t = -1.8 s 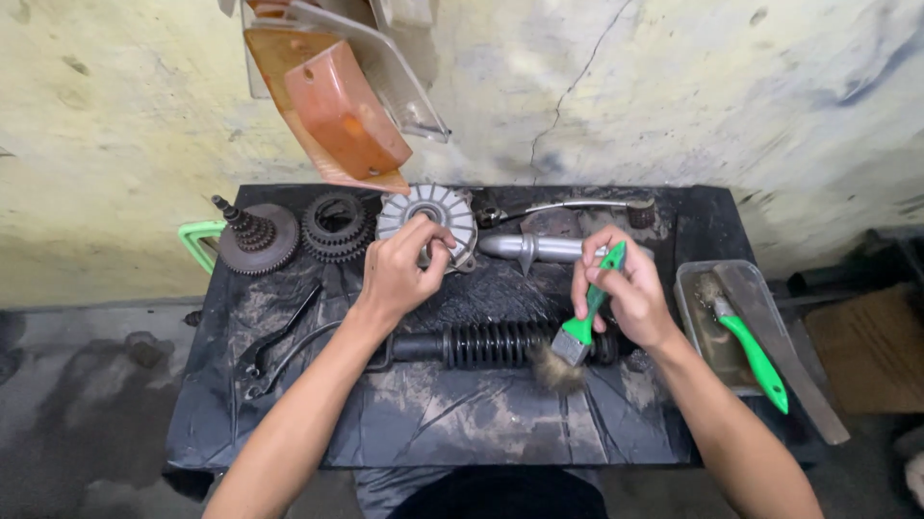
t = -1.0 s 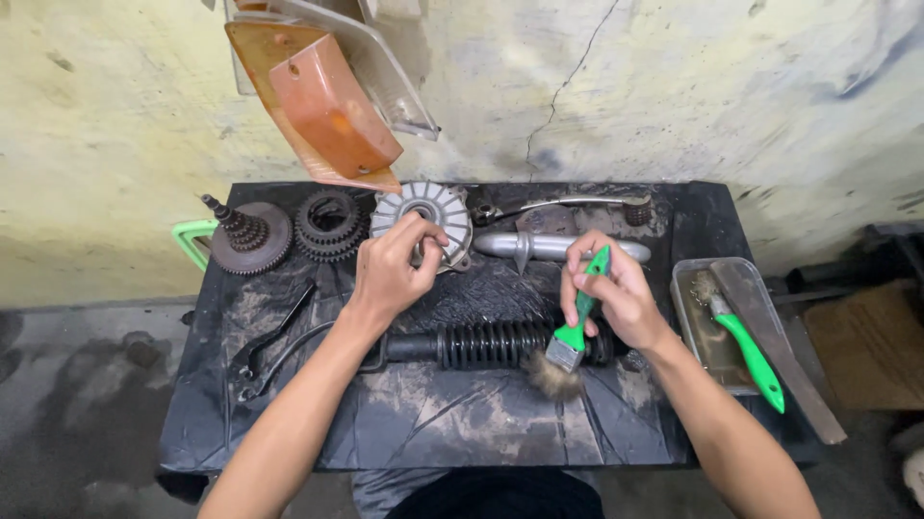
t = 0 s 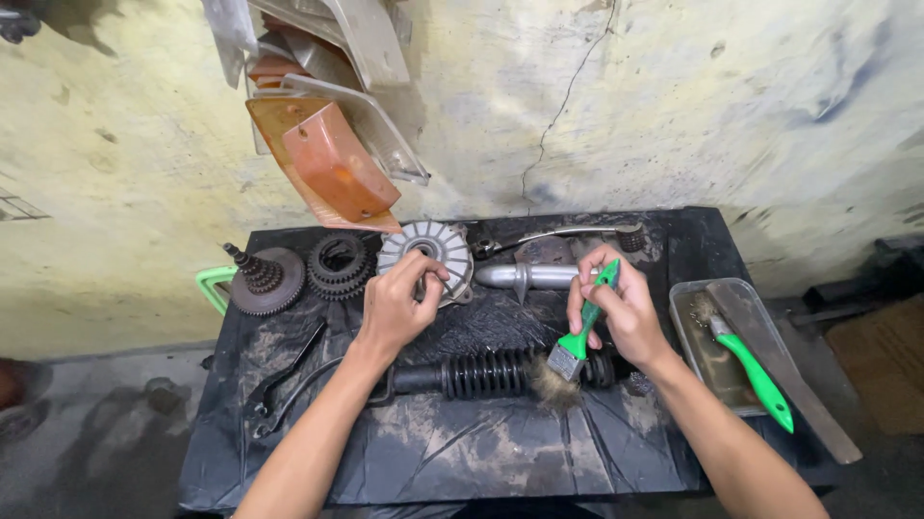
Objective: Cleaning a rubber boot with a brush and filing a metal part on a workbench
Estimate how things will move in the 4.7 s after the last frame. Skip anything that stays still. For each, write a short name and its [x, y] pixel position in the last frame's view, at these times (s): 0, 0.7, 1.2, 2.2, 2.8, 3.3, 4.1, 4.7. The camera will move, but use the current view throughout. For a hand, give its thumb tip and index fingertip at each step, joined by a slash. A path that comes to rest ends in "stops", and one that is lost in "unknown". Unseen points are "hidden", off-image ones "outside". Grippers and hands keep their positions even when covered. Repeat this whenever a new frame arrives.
green-handled paintbrush: [579, 337] [583, 333] [579, 337] [575, 320] [531, 333] [542, 325] [585, 315] [565, 325]
right hand: [583, 286]/[581, 279] [592, 282]/[591, 275] [586, 284]/[587, 277] [598, 273]/[602, 264] [553, 303]/[549, 289] [563, 290]/[564, 277] [605, 269]/[611, 261] [584, 282]/[589, 274]

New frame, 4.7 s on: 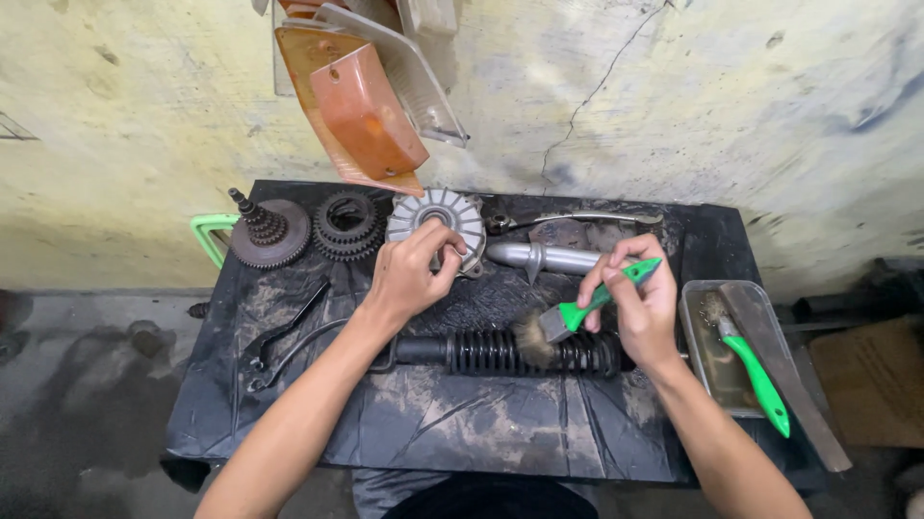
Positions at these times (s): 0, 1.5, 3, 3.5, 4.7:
green-handled paintbrush: [583, 310] [564, 312] [641, 287] [638, 312] [650, 294]
right hand: [609, 268]/[615, 260] [587, 273]/[597, 262] [666, 239]/[676, 229] [643, 252]/[643, 240] [671, 239]/[676, 233]

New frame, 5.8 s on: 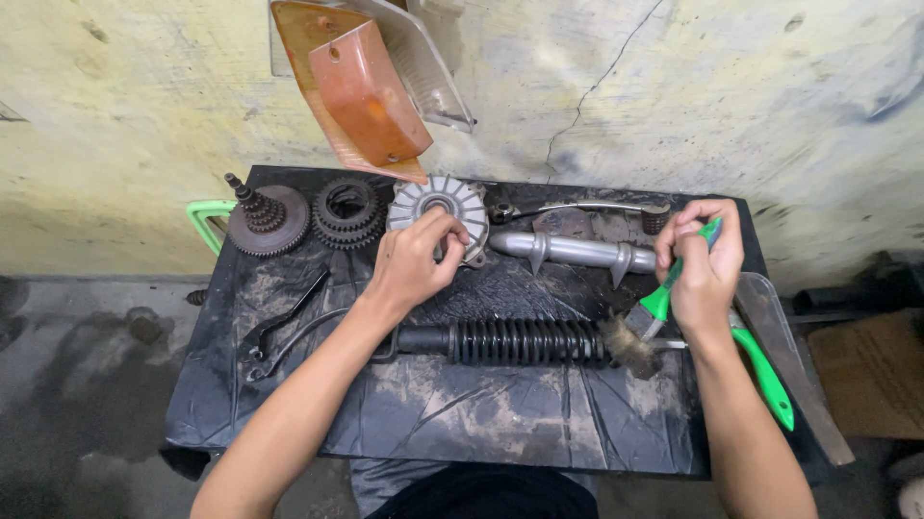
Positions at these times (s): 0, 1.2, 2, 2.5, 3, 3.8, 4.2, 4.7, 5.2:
green-handled paintbrush: [661, 297] [584, 283] [617, 278] [567, 304] [605, 287] [622, 290] [536, 308] [645, 297] [641, 294]
right hand: [683, 223]/[687, 213] [624, 244]/[622, 224] [637, 247]/[649, 238] [591, 283]/[600, 276] [630, 255]/[648, 256] [633, 254]/[653, 253] [561, 293]/[567, 284] [665, 253]/[683, 244] [655, 248]/[666, 243]

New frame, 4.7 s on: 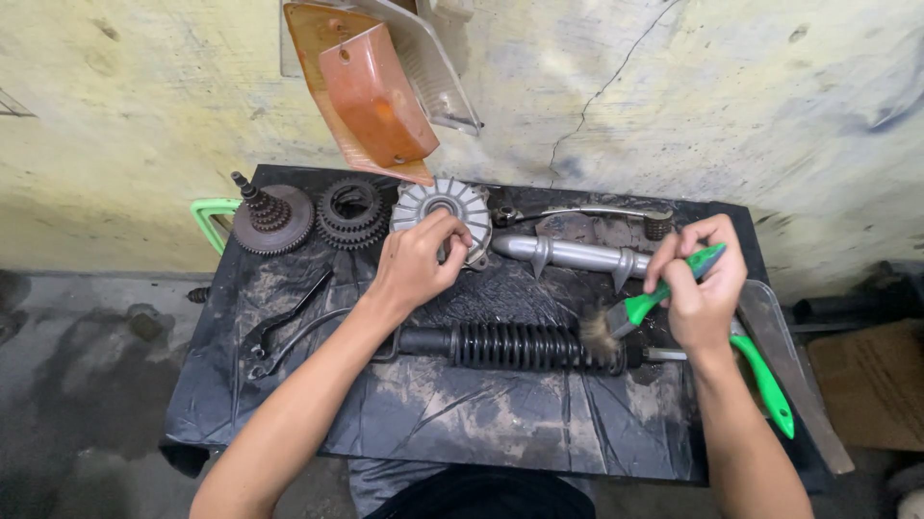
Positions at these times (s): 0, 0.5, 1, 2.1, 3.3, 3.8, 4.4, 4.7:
green-handled paintbrush: [648, 301] [642, 298] [549, 313] [578, 295] [783, 344] [752, 329] [701, 325] [705, 321]
right hand: [669, 258]/[686, 249] [659, 253]/[669, 248] [574, 291]/[578, 284] [610, 257]/[602, 270] [808, 368]/[805, 356] [763, 357]/[765, 339] [693, 363]/[701, 330] [787, 379]/[813, 345]

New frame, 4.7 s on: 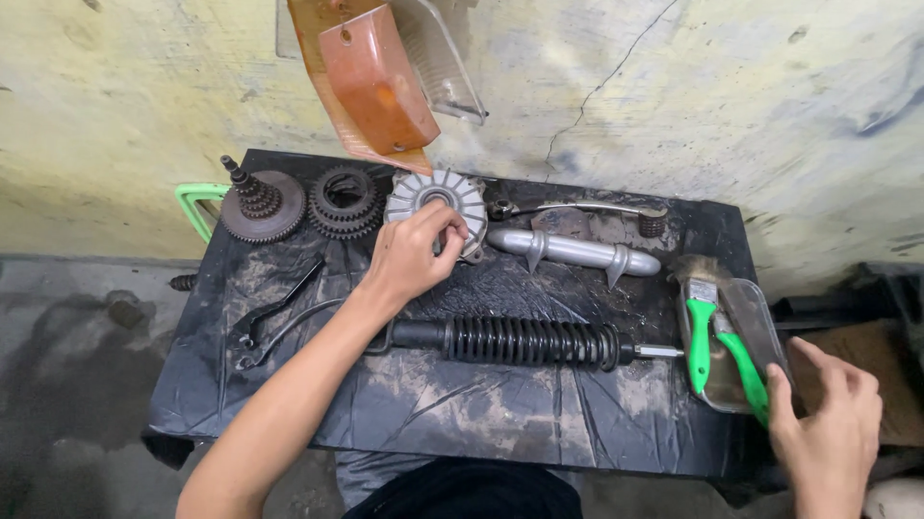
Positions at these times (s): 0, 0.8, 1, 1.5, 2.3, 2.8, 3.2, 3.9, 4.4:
flat metal file: [778, 368] [588, 323] [521, 340] [529, 313] [569, 316] [529, 322] [529, 346] [533, 328] [535, 345]
left hand: [451, 228]/[458, 234] [451, 227]/[458, 231] [459, 226]/[461, 233] [459, 226]/[460, 234] [451, 228]/[457, 231] [458, 225]/[458, 234] [458, 225]/[460, 234] [458, 226]/[460, 234] [474, 249]/[465, 250]
right hand: [773, 375]/[800, 342] [639, 366]/[618, 308] [559, 348]/[533, 332] [562, 332]/[536, 316] [605, 336]/[573, 303] [564, 332]/[539, 308] [565, 344]/[541, 324] [573, 334]/[546, 312] [572, 348]/[546, 323]

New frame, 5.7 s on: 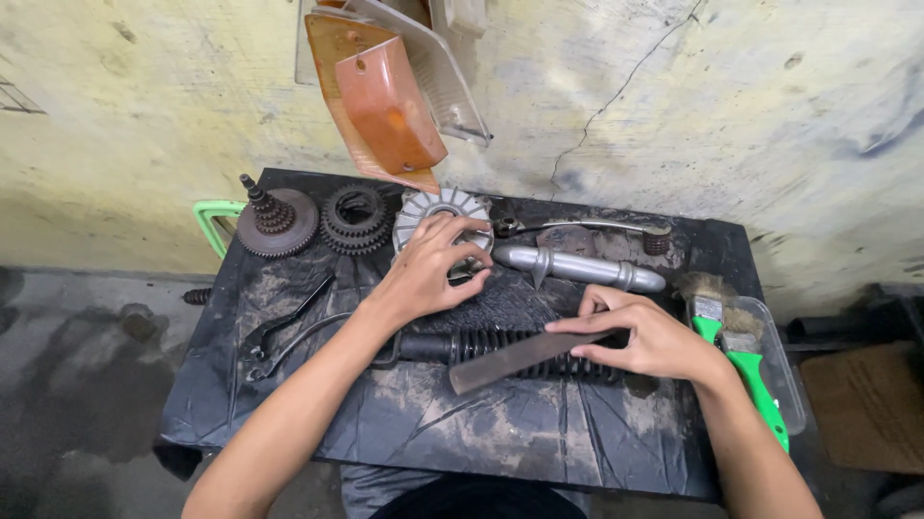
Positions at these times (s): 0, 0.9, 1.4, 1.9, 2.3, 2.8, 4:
flat metal file: [536, 350] [529, 349] [535, 342] [529, 332] [531, 328] [538, 332] [554, 346]
right hand: [575, 353]/[550, 325] [568, 351]/[545, 324] [565, 348]/[549, 319] [562, 340]/[547, 311] [561, 338]/[548, 307] [572, 336]/[556, 308] [592, 365]/[567, 327]

